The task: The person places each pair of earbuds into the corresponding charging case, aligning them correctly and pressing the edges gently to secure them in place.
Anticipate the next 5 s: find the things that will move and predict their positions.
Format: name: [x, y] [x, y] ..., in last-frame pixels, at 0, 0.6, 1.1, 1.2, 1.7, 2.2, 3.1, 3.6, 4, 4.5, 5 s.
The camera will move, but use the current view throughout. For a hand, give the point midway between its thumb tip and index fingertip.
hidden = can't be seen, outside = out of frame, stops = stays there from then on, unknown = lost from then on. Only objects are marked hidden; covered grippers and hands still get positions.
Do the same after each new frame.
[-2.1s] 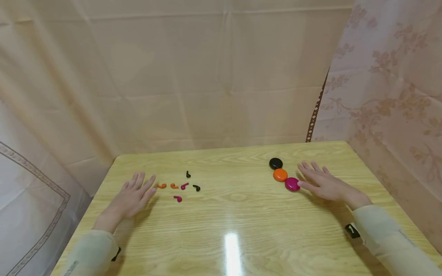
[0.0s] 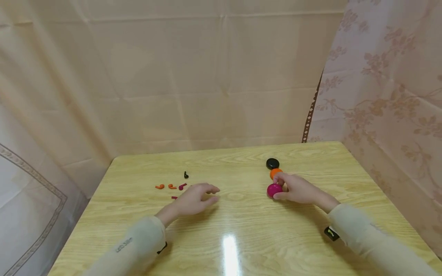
magenta charging case: [275, 191] [249, 185] [237, 187] [237, 186] [234, 186] [233, 181] [234, 181] [233, 181] [231, 182] [230, 179] [230, 177]
left hand: [219, 194] [234, 189] [237, 188] [236, 187] [234, 184] [232, 186] [232, 179] [231, 182] [230, 182] [228, 179] [230, 178]
right hand: [275, 191] [251, 186] [239, 189] [239, 188] [238, 187] [237, 184] [236, 183] [236, 183] [233, 185] [232, 183] [234, 179]

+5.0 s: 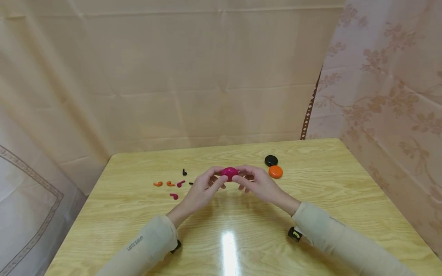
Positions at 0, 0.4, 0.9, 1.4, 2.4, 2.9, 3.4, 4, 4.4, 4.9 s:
left hand: [229, 175] [228, 177] [229, 176] [227, 172] [224, 175] [223, 176] [209, 172] [187, 164] [175, 166] [177, 177]

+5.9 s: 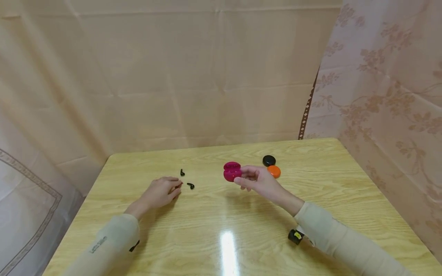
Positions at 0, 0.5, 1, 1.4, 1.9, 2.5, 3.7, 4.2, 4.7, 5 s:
magenta earbud: hidden hidden hidden hidden hidden hidden [183, 183] [182, 188] [191, 184] [201, 183]
left hand: [182, 186] [183, 188] [183, 188] [182, 188] [182, 188] [183, 186] [186, 185] [185, 190] [196, 185] [205, 185]

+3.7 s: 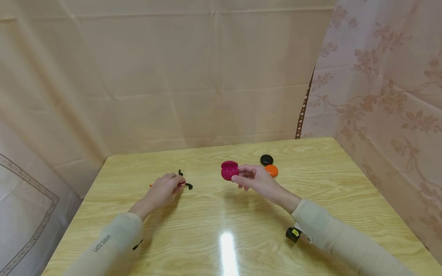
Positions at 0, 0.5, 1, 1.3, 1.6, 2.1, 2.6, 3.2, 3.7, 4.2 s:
magenta earbud: [181, 184] [180, 188] [189, 185] [199, 184] [204, 185] [205, 182] [209, 182] [215, 176] [218, 169] [221, 168]
left hand: [184, 186] [183, 191] [194, 186] [203, 186] [208, 187] [210, 184] [212, 183] [217, 178] [219, 171] [223, 168]

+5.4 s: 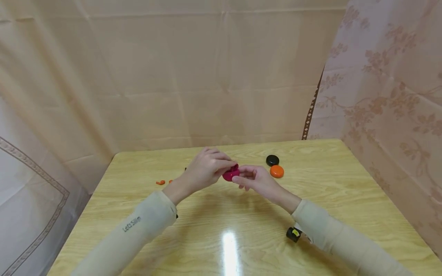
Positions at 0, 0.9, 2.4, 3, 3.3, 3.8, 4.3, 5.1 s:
left hand: [234, 167] [234, 169] [234, 173] [233, 173] [227, 171] [205, 178] [180, 193] [178, 199]

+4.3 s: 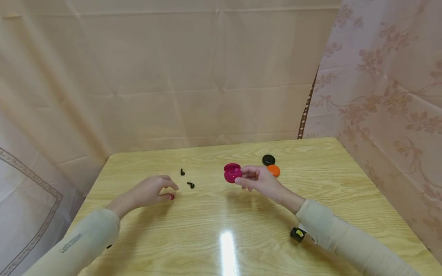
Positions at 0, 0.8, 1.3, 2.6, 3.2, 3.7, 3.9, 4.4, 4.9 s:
magenta earbud: [172, 197] [172, 198] [169, 200] [169, 200] [169, 197] [174, 194] [178, 192] [184, 186] [193, 182]
left hand: [176, 193] [174, 200] [173, 202] [173, 203] [174, 199] [178, 197] [181, 194] [187, 188] [197, 185]

